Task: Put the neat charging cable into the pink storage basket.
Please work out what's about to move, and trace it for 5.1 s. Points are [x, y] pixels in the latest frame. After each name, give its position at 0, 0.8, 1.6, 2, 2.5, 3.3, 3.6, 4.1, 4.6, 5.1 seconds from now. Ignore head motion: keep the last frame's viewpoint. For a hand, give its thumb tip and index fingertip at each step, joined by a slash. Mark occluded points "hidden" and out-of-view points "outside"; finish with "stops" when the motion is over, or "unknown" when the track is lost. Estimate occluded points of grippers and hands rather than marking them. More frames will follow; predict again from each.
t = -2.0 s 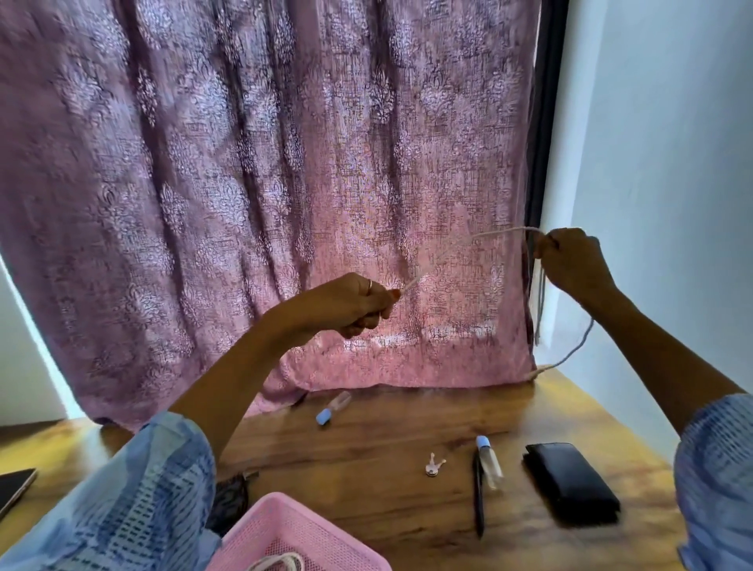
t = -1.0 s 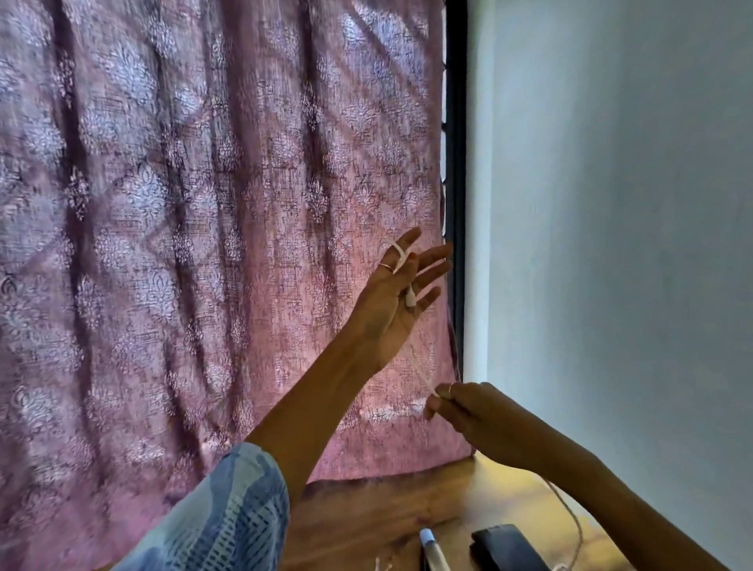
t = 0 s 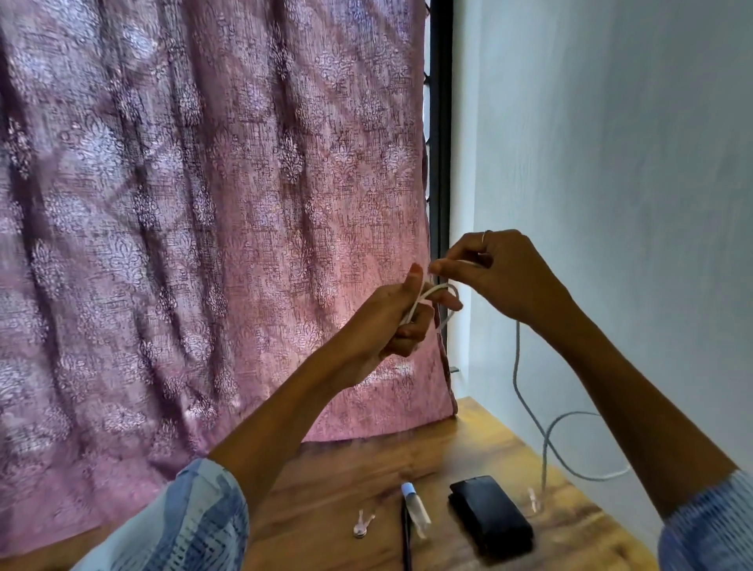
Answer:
white charging cable: [440, 294] [413, 343] [423, 314] [386, 297] [314, 351] [307, 343] [292, 362] [319, 401] [286, 345] [295, 357]
left hand: [422, 268]/[458, 306] [419, 263]/[428, 236] [405, 283]/[433, 334] [357, 271]/[377, 295] [297, 277]/[318, 256] [316, 357]/[315, 334] [300, 366]/[292, 356] [311, 361]/[323, 436] [294, 328]/[314, 297] [315, 368]/[333, 327]
right hand: [432, 257]/[436, 260] [403, 355]/[395, 357] [430, 295]/[426, 301] [395, 283]/[385, 306] [307, 391]/[292, 367] [390, 463]/[357, 390] [420, 432]/[397, 436] [405, 348]/[390, 351] [305, 405]/[295, 419] [271, 444]/[267, 443]

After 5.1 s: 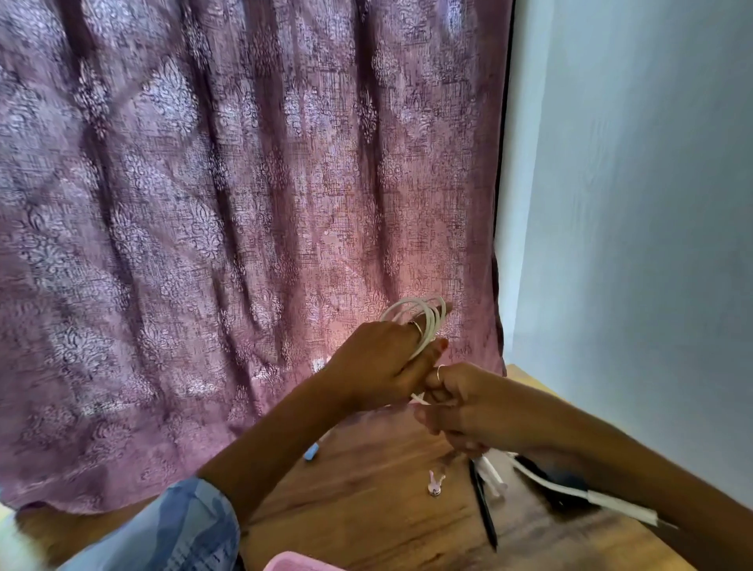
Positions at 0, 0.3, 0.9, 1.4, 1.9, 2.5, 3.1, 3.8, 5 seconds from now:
white charging cable: [424, 327] [441, 378] [458, 337] [453, 349] [468, 366] [508, 351] [523, 336] [500, 340] [364, 442]
left hand: [448, 339]/[455, 297] [439, 327]/[422, 391] [436, 276]/[443, 328] [434, 305]/[452, 339] [452, 318]/[477, 340] [489, 311]/[503, 324] [506, 303]/[522, 315] [492, 309]/[501, 315] [350, 424]/[366, 423]
right hand: [412, 414]/[405, 414] [470, 391]/[441, 360] [465, 313]/[443, 319] [493, 300]/[442, 334] [492, 317]/[470, 339] [522, 345]/[505, 351] [556, 329]/[531, 324] [499, 360]/[482, 346] [407, 436]/[404, 435]

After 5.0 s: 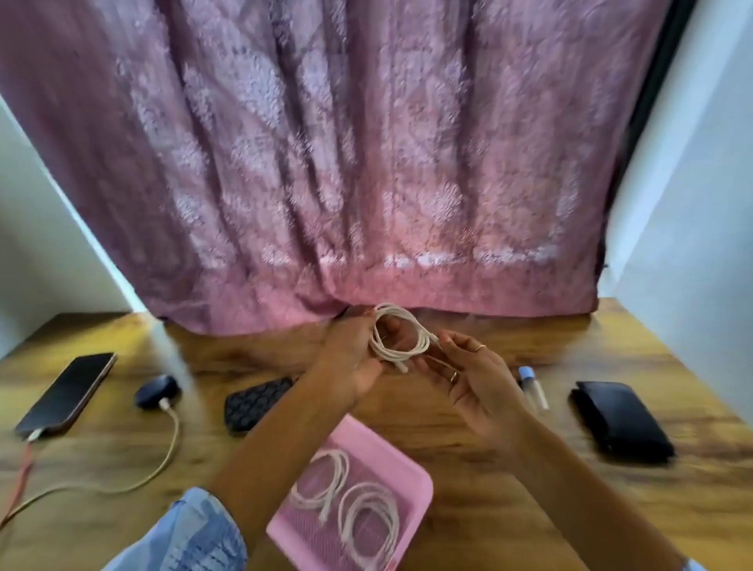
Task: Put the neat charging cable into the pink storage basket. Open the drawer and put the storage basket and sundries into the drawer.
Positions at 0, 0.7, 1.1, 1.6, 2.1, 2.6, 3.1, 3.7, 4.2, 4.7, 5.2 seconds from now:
white charging cable: [400, 334] [322, 478] [326, 485] [326, 489] [317, 488] stops
left hand: [383, 314]/[397, 316] [299, 464]/[313, 447] [301, 473]/[318, 450] [318, 455]/[332, 436] [408, 462]/[407, 435] outside outside outside outside outside outside
right hand: [438, 338]/[435, 336] [348, 470]/[342, 470] [352, 479]/[342, 478] [347, 479]/[340, 468] [409, 485]/[402, 478] outside outside outside outside outside outside

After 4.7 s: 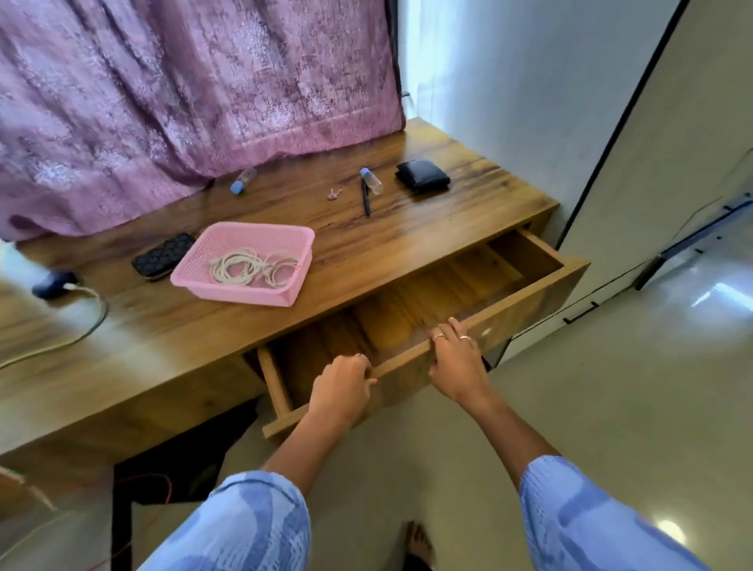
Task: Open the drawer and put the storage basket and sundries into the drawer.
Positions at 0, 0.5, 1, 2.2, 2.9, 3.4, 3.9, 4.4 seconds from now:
pink plastic storage basket: [246, 264] [246, 264] [246, 264] [246, 264] [266, 264] [373, 348] [358, 365] [350, 370]
wooden desk drawer: [424, 330] [469, 376] [537, 427] [418, 379] stops
left hand: [378, 376]/[377, 367] [410, 440]/[402, 431] [446, 503]/[440, 492] [257, 353]/[240, 329] [240, 344]/[236, 334] stops
right hand: [432, 358]/[426, 330] [468, 402]/[470, 392] [512, 462]/[512, 444] [298, 283]/[319, 278] [309, 279]/[306, 267] [433, 333]/[420, 329] [411, 361]/[410, 355] [393, 354]/[402, 353]

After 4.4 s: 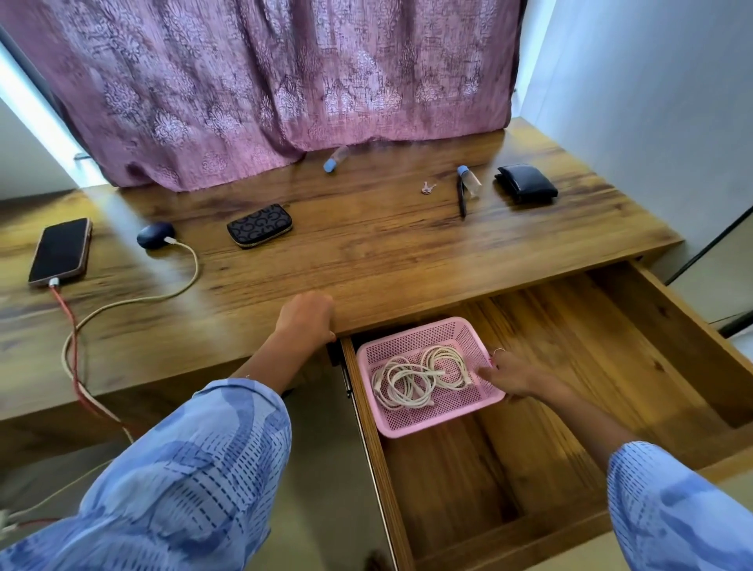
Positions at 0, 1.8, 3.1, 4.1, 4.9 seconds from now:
black patterned zip pouch: [260, 225] [271, 231] [523, 340] [500, 345] [499, 347]
left hand: [335, 331]/[325, 318] [343, 324]/[300, 263] [405, 319]/[395, 301] [400, 310]/[401, 299] [496, 299]/[482, 266]
right hand: [477, 369]/[484, 370] [273, 249]/[275, 214] [505, 346]/[541, 340] [502, 362]/[527, 357] [499, 224]/[508, 232]

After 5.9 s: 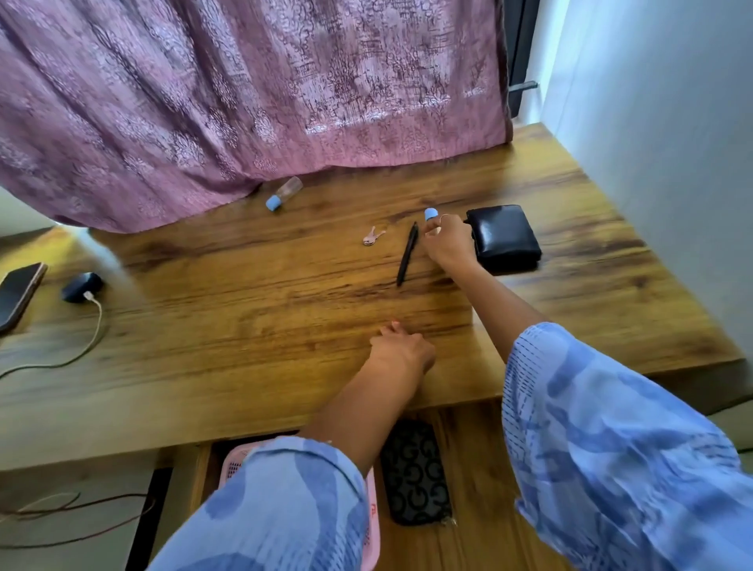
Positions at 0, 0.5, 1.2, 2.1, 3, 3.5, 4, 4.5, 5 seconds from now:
small clear bottle with blue cap: [433, 224] [484, 351] [477, 488] [478, 488] [478, 488] [478, 488] [478, 488] hidden hidden
black pen: [407, 253] [407, 253] [407, 253] [407, 253] [445, 275] outside outside outside hidden
left hand: [400, 368]/[406, 335] [393, 416]/[387, 355] [387, 410]/[386, 379] [385, 410]/[385, 396] [386, 401]/[383, 383] [392, 409]/[390, 365] [389, 411]/[387, 369] [342, 387]/[339, 341] [352, 339]/[340, 295]
right hand: [437, 235]/[425, 231] [493, 371]/[478, 364] [472, 504]/[474, 465] [460, 351]/[456, 327] [455, 284]/[438, 263] outside outside [322, 488]/[334, 484] [361, 273]/[374, 230]

